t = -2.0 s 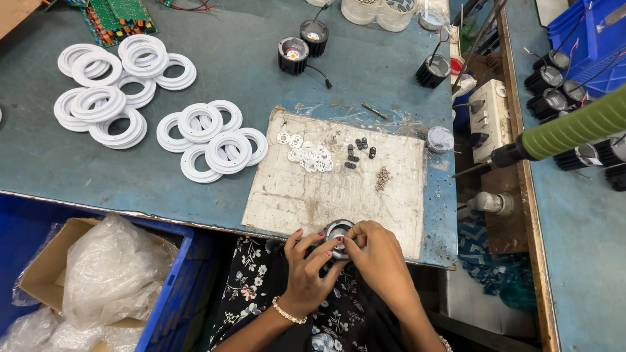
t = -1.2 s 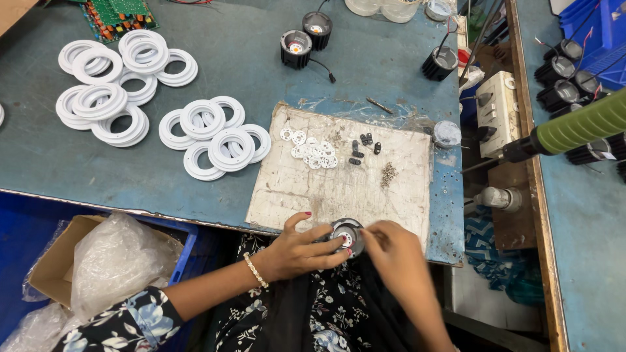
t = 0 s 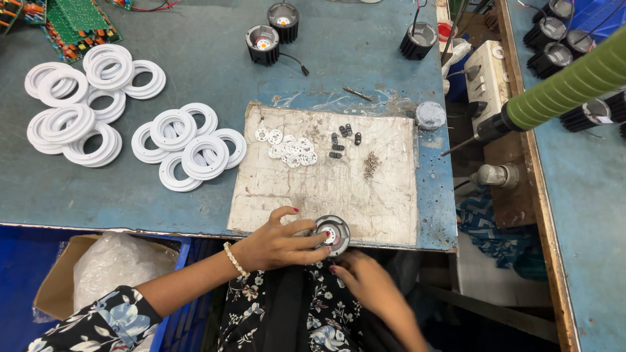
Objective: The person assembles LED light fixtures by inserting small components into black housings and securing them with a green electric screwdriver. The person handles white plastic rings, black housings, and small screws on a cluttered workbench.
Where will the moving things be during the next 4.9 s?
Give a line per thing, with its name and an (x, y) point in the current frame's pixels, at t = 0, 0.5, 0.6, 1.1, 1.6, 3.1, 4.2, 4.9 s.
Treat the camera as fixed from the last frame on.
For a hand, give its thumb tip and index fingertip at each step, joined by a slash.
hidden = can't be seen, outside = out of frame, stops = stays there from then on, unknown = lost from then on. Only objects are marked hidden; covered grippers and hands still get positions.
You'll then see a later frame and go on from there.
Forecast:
right hand: (335, 269)/(338, 264) (367, 226)/(361, 230) (366, 223)/(359, 226) (338, 255)/(335, 210) (337, 256)/(335, 211) (372, 165)/(371, 157) (368, 161)/(373, 161) (426, 158)/(426, 156)

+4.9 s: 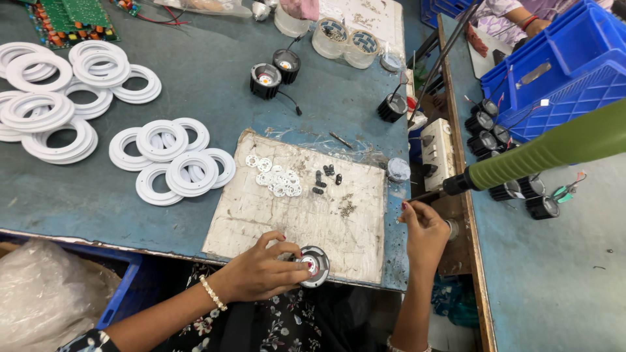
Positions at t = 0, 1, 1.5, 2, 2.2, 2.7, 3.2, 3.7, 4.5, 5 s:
green electric screwdriver: (538, 154) (493, 175) (482, 179) (510, 160) (510, 160) (510, 160) (510, 160) (498, 119) (519, 121) (531, 152)
right hand: (405, 206)/(405, 203) (399, 208)/(404, 203) (551, 191)/(530, 162) (360, 251)/(363, 241) (359, 252)/(362, 249) (415, 205)/(415, 199) (414, 200)/(416, 195) (366, 176)/(365, 178) (371, 172)/(375, 174) (395, 193)/(403, 193)

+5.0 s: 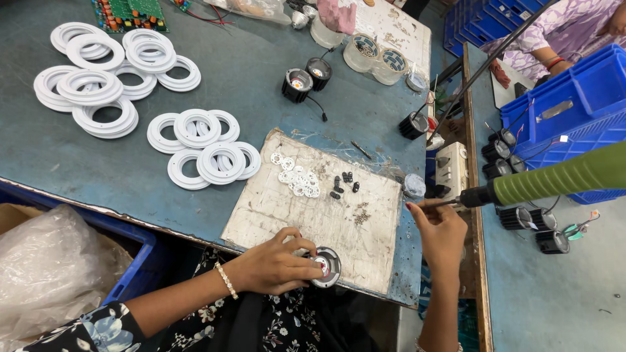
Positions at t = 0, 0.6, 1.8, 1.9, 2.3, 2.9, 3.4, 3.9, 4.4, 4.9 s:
black finned LED housing with cable: (324, 266) (323, 266) (323, 263) (323, 263) (323, 262) (324, 262) (324, 260) (325, 245) (325, 250) (325, 250)
green electric screwdriver: (548, 180) (539, 193) (479, 284) (478, 283) (470, 279) (465, 283) (494, 247) (478, 209) (482, 208) (483, 230)
left hand: (304, 289)/(324, 276) (302, 288)/(322, 276) (306, 283)/(324, 271) (306, 283)/(324, 269) (306, 282)/(322, 269) (306, 279)/(322, 267) (312, 280)/(329, 269) (311, 274)/(332, 248) (342, 229)/(341, 209) (353, 246)/(350, 241)
right hand: (409, 205)/(417, 206) (470, 233)/(483, 203) (522, 325)/(440, 265) (523, 328)/(438, 265) (510, 323)/(430, 258) (501, 328)/(423, 257) (578, 304)/(498, 228) (491, 243)/(442, 195) (505, 245)/(452, 197) (563, 276)/(490, 216)

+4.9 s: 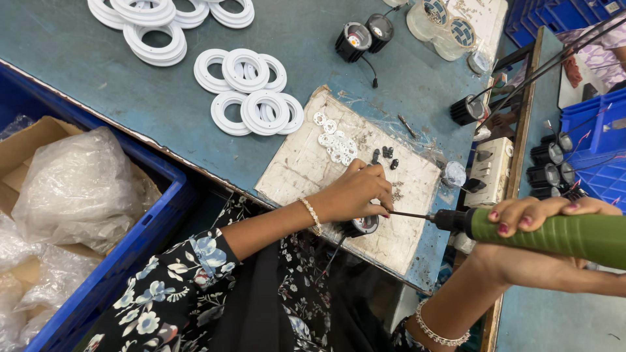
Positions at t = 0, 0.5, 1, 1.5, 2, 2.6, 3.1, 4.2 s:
green electric screwdriver: (538, 233) (540, 237) (541, 236) (543, 235) (533, 243) (531, 254) (521, 249) (512, 231)
left hand: (387, 221)/(384, 215) (387, 217)/(387, 216) (384, 221)/(381, 216) (393, 222)/(395, 209) (364, 247)/(363, 211) (355, 250)/(363, 226) stops
right hand: outside/(558, 220) outside/(568, 224) outside/(567, 224) outside/(564, 225) (613, 309)/(540, 232) (595, 311)/(513, 239) (596, 306)/(493, 229) (553, 279)/(463, 215)

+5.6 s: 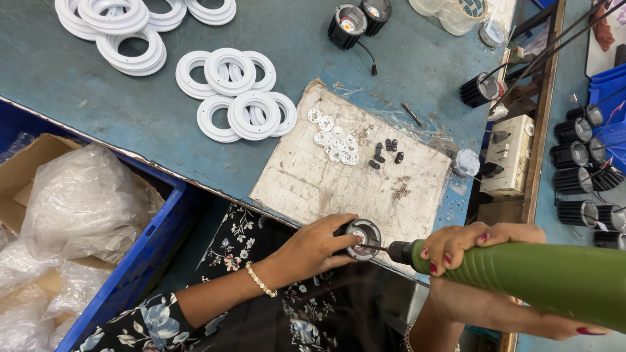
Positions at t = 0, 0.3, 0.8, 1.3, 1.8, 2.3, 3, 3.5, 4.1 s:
black finned LED housing with cable: (361, 240) (361, 240) (362, 241) (362, 243) (362, 241) (363, 239) (362, 258) (368, 241) (363, 236)
green electric screwdriver: (518, 272) (510, 269) (520, 288) (528, 285) (512, 265) (494, 235) outside stops
left hand: (351, 263)/(357, 240) (351, 262)/(359, 240) (352, 261)/(358, 240) (351, 264)/(357, 242) (350, 262)/(355, 240) (352, 261)/(356, 239) (363, 288)/(365, 239) (375, 223)/(353, 222) (358, 262)/(372, 215)
right hand: (570, 331)/(487, 232) (572, 335)/(474, 243) (570, 329)/(460, 245) (598, 333)/(480, 232) (571, 299)/(465, 242) (520, 268)/(441, 240) (617, 316)/outside (356, 259)/(383, 228) (381, 245)/(386, 235)

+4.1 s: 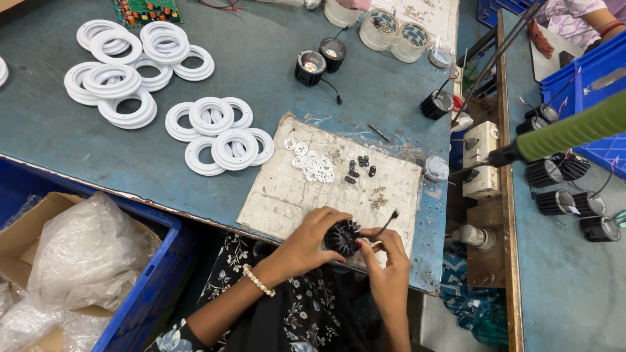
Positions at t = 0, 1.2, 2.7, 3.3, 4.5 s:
left hand: (342, 264)/(349, 218) (344, 252)/(348, 221) stops
right hand: (360, 243)/(364, 235) (350, 258)/(355, 254) (347, 261)/(352, 256) (344, 262)/(346, 253) (367, 265)/(356, 238)

